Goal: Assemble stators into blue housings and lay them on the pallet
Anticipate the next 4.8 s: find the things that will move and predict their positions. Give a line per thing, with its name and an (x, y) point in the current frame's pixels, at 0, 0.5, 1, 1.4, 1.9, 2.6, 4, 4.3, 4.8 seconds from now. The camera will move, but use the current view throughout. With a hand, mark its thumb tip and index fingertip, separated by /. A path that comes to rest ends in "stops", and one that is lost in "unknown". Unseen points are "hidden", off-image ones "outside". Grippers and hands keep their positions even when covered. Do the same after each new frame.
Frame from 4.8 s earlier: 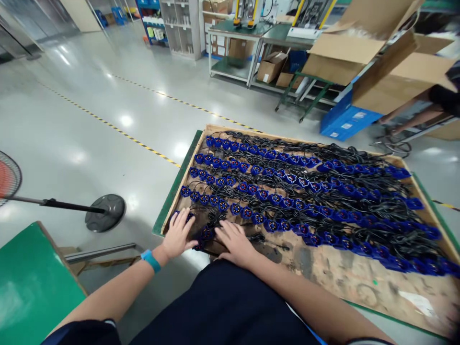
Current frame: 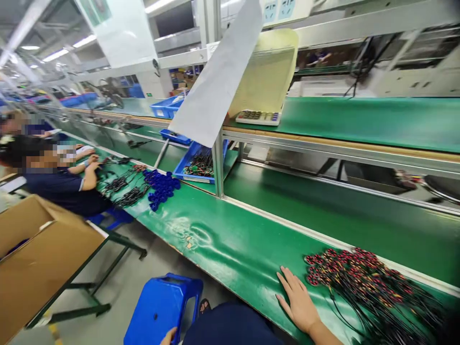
blue housings with cabled stators: hidden hidden hidden (171, 197) (171, 197) (171, 197) (160, 186) (157, 186) (151, 179)

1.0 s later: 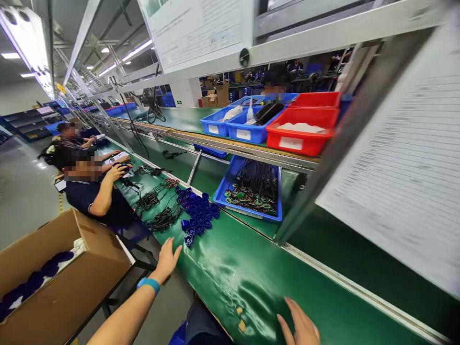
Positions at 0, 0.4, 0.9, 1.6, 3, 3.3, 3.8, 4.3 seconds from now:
blue housings with cabled stators: hidden (200, 216) (200, 216) (200, 216) (191, 206) (188, 205) (184, 198) (179, 196)
left hand: (180, 246)/(176, 238) (167, 216)/(174, 210) (165, 194)/(172, 190) (176, 200)/(183, 191) (178, 199)/(181, 193) (178, 200)/(179, 195) (166, 199)/(172, 191) (168, 202)/(174, 194)

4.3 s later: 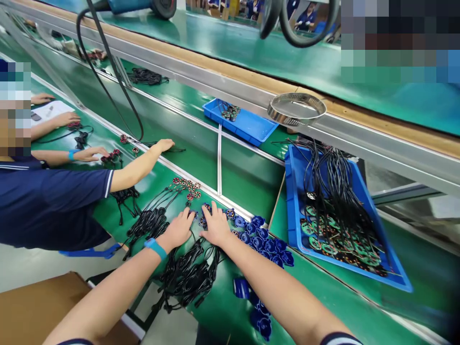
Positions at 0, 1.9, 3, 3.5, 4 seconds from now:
blue housings with cabled stators: (191, 217) hidden hidden (306, 333) outside
blue housings with cabled stators: (206, 216) hidden outside outside outside

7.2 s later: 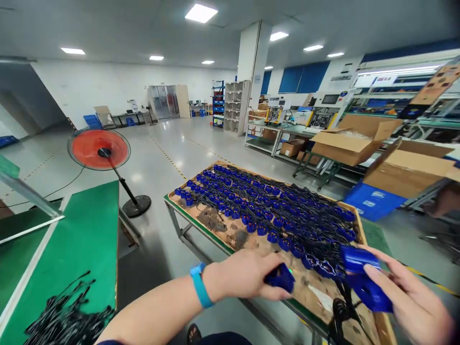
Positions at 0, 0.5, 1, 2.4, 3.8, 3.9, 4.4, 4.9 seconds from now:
blue housings with cabled stators: (280, 278) (216, 215) (199, 210) (198, 206) (198, 201) stops
blue housings with cabled stators: (365, 278) (244, 220) (205, 216) (201, 213) (208, 214) stops
left hand: (290, 304)/(284, 268) (215, 224)/(218, 216) (199, 217)/(203, 212) (198, 214)/(203, 209) (203, 217)/(209, 208) (204, 217)/(209, 208) (205, 217)/(207, 210) (206, 214)/(209, 211)
right hand: (365, 267)/(358, 247) (242, 220)/(241, 212) (205, 222)/(205, 215) (201, 216)/(200, 210) (215, 212)/(213, 214) (212, 210)/(212, 214) (207, 215)/(211, 209) (205, 216)/(207, 212)

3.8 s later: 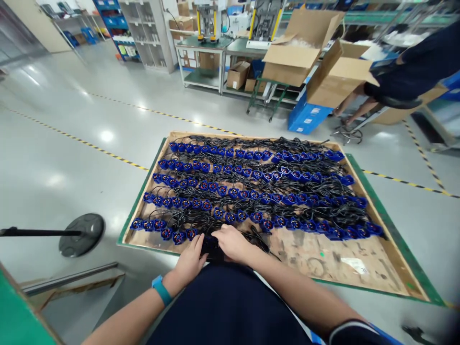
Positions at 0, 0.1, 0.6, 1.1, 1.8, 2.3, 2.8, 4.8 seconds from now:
blue housings with cabled stators: (210, 245) (210, 245) (209, 245) (209, 248) (202, 251) (206, 240) (220, 249) hidden
left hand: (203, 252)/(204, 234) (205, 251)/(205, 233) (207, 253)/(203, 236) (206, 248)/(205, 235) (182, 242)/(186, 229) (190, 245)/(193, 226) (202, 248)/(210, 239) unknown
right hand: (220, 240)/(216, 241) (215, 240)/(216, 243) (211, 252)/(209, 236) (208, 255)/(207, 244) (200, 263)/(199, 250) (206, 249)/(202, 231) (228, 255)/(224, 245) outside

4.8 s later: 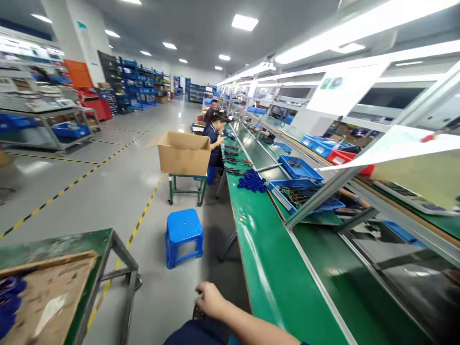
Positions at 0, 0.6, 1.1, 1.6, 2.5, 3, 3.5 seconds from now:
blue housings with cabled stators: hidden hidden hidden (259, 167) (254, 165) (268, 146) (278, 161)
blue housings with cabled stators: hidden hidden hidden (251, 172) (250, 175) (251, 170) (252, 149)
right hand: (199, 302)/(195, 295) (253, 257)/(253, 263) (252, 214)/(252, 217) (260, 170)/(260, 167) (256, 162)/(253, 160) (267, 146)/(270, 143) (277, 160)/(282, 160)

